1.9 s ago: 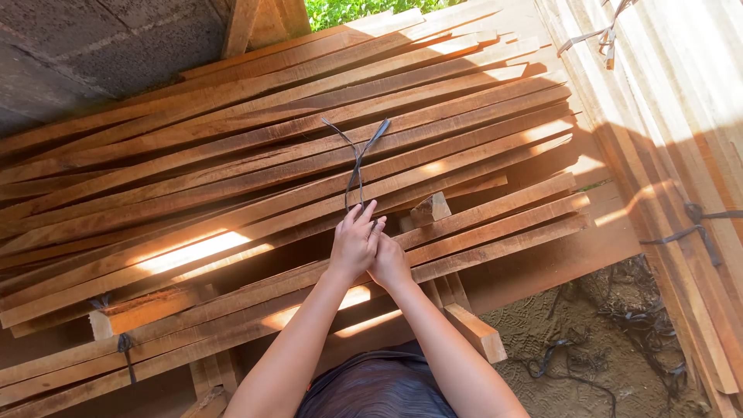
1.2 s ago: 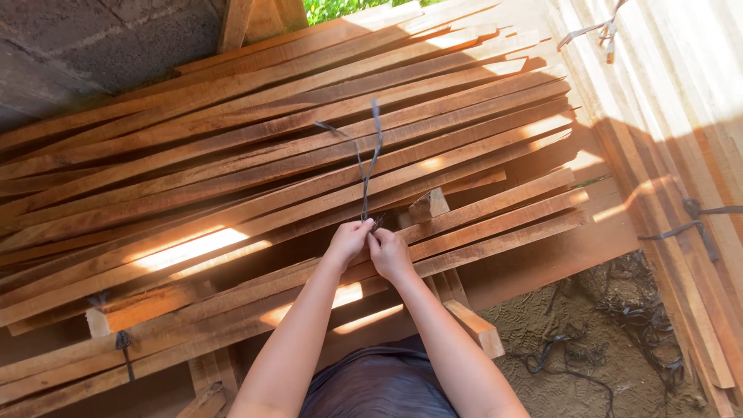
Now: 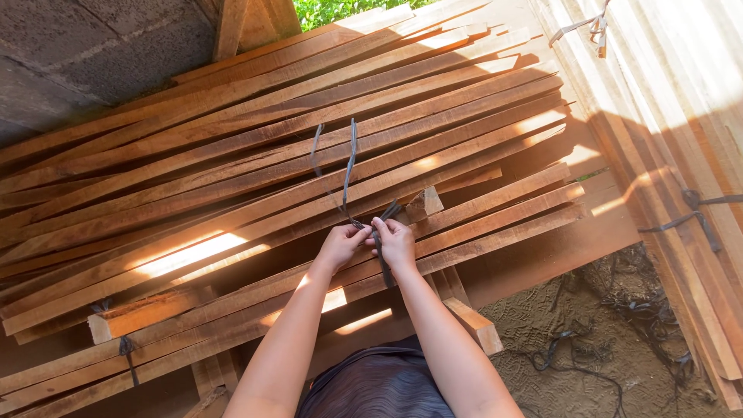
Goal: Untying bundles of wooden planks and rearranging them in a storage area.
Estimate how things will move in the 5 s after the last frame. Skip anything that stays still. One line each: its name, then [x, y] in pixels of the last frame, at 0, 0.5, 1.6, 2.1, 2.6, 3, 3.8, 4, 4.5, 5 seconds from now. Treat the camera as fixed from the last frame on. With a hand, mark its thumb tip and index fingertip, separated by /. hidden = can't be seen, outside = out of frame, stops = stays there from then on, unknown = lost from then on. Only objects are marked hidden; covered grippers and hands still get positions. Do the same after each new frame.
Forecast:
left hand: [368, 231]/[371, 234] [369, 234]/[369, 233] [367, 226]/[368, 230] [363, 217]/[369, 227] [360, 212]/[367, 226] [373, 236]/[370, 239] [374, 224]/[378, 235] [366, 218]/[372, 232] [361, 216]/[369, 229] [374, 287]/[357, 245]
right hand: [378, 220]/[372, 225] [371, 241]/[364, 227] [370, 247]/[367, 241] [365, 232]/[362, 240] [372, 256]/[373, 261] [373, 255]/[372, 255] [367, 253]/[370, 253] [368, 252]/[369, 252] [368, 258]/[368, 259] [375, 263]/[370, 260]

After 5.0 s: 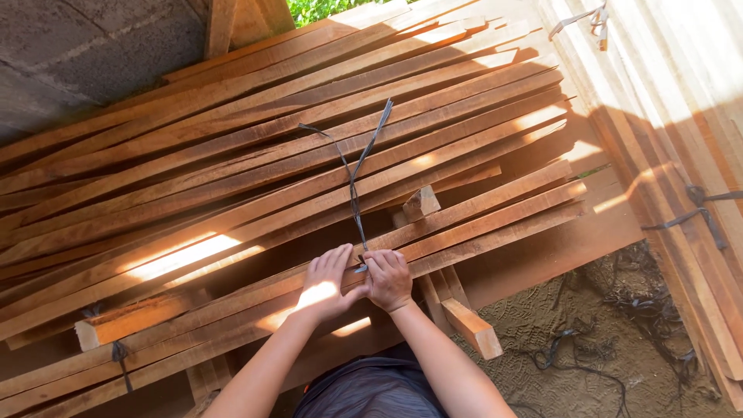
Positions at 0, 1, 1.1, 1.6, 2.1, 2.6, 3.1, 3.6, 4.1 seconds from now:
left hand: [369, 290]/[351, 247] [356, 306]/[348, 248] [357, 308]/[348, 251] [371, 240]/[376, 243] [360, 219]/[368, 226] [358, 222]/[366, 230] [371, 240]/[368, 243] [367, 249]/[366, 243] [365, 226]/[371, 235]
right hand: [368, 266]/[364, 263] [360, 254]/[368, 255] [359, 256]/[367, 259] [363, 252]/[367, 251] [361, 251]/[363, 254] [361, 262]/[362, 266] stops

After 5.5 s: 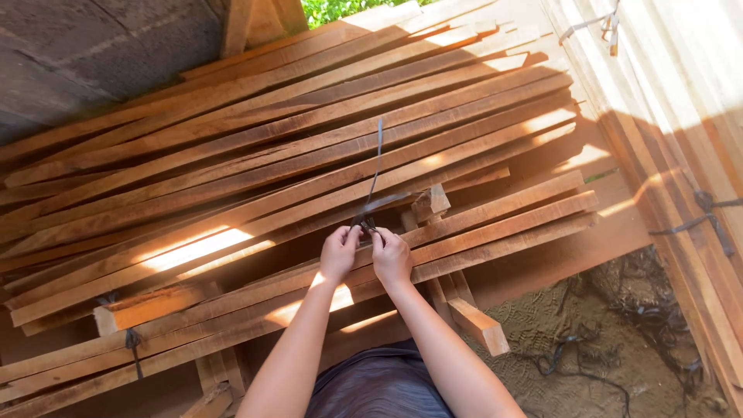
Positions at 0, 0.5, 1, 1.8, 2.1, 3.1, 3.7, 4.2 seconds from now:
black plastic tie strap: [366, 221] [356, 226] [376, 209] [381, 229] [386, 228] [382, 241] stops
left hand: [356, 230]/[362, 237] [362, 223]/[363, 231] [386, 213]/[386, 208] [374, 249]/[380, 241] [374, 244]/[375, 238] stops
right hand: [376, 235]/[371, 235] [367, 252]/[364, 248] [368, 242]/[371, 250] [372, 239]/[375, 246] [374, 239]/[374, 241] [379, 251]/[378, 254] [376, 244]/[373, 251] [380, 249]/[379, 247]

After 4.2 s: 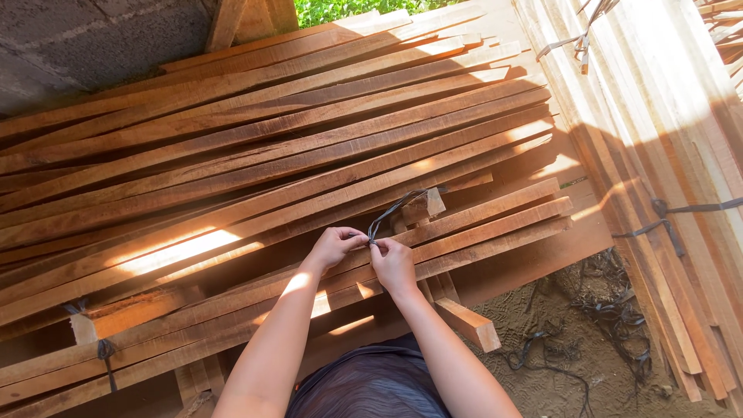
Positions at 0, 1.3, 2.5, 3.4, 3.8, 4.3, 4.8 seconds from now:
left hand: [367, 240]/[367, 238] [370, 231]/[367, 234] [364, 220]/[365, 226] [361, 215]/[363, 220] [364, 209]/[365, 215] [357, 230]/[364, 222] [367, 236]/[367, 236]
right hand: [372, 249]/[372, 246] [373, 255]/[368, 255] [363, 251]/[365, 260] [369, 257]/[369, 267] [373, 262]/[377, 248] [365, 232]/[366, 226] [366, 219]/[368, 220]

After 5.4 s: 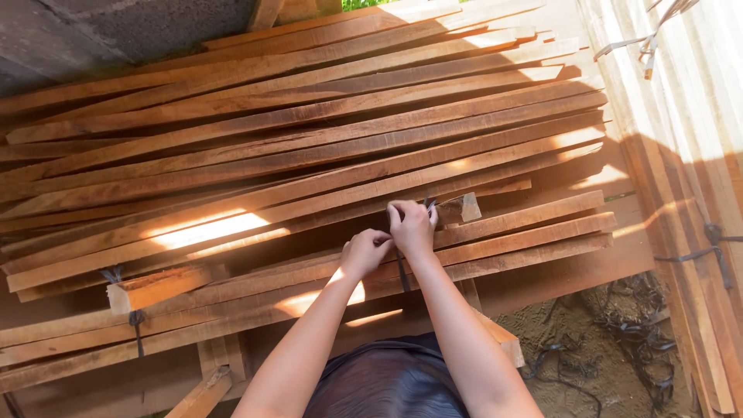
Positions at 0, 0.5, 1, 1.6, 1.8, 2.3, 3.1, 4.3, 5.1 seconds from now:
tied bundle of wooden planks: [319, 287] [317, 312] [321, 310] [315, 311] [312, 318] [308, 313] [314, 311] [307, 312] [313, 327]
black plastic tie strap: [397, 242] [401, 267] stops
left hand: [390, 244]/[391, 241] [334, 322]/[306, 268] [317, 314]/[305, 265] [321, 321]/[307, 266] [315, 333]/[311, 274] [312, 330]/[309, 273] [315, 328]/[310, 272] [313, 325]/[293, 282] [318, 332]/[294, 286]
right hand: [388, 209]/[389, 206] [367, 316]/[373, 262] [385, 312]/[369, 256] [377, 312]/[367, 254] [380, 315]/[370, 258] [377, 314]/[368, 259] [380, 311]/[368, 256] [325, 310]/[348, 272] [337, 325]/[351, 271]

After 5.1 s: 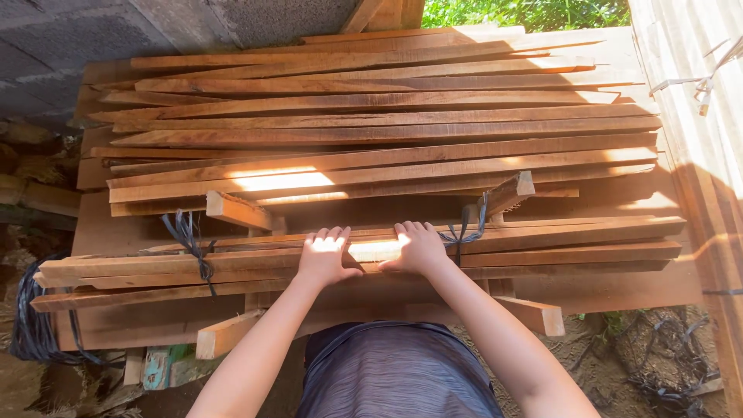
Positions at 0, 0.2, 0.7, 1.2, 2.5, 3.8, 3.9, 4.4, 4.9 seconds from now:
tied bundle of wooden planks: [366, 254] [369, 264] [366, 282] [368, 276] [356, 268] [349, 268] [345, 267] [348, 278] [334, 277]
left hand: [361, 273]/[346, 229] [369, 284]/[350, 241] [352, 254]/[341, 268] [356, 246]/[346, 261] [362, 252]/[359, 257] [319, 253]/[332, 275] [322, 259]/[335, 274] [326, 277]/[336, 285] [263, 346]/[281, 346]
right hand: [380, 269]/[399, 227] [389, 284]/[403, 243] [373, 264]/[400, 270] [365, 252]/[397, 261] [371, 259]/[399, 262] [376, 245]/[398, 245] [371, 260]/[396, 249] [364, 264]/[392, 268] [315, 263]/[321, 257]

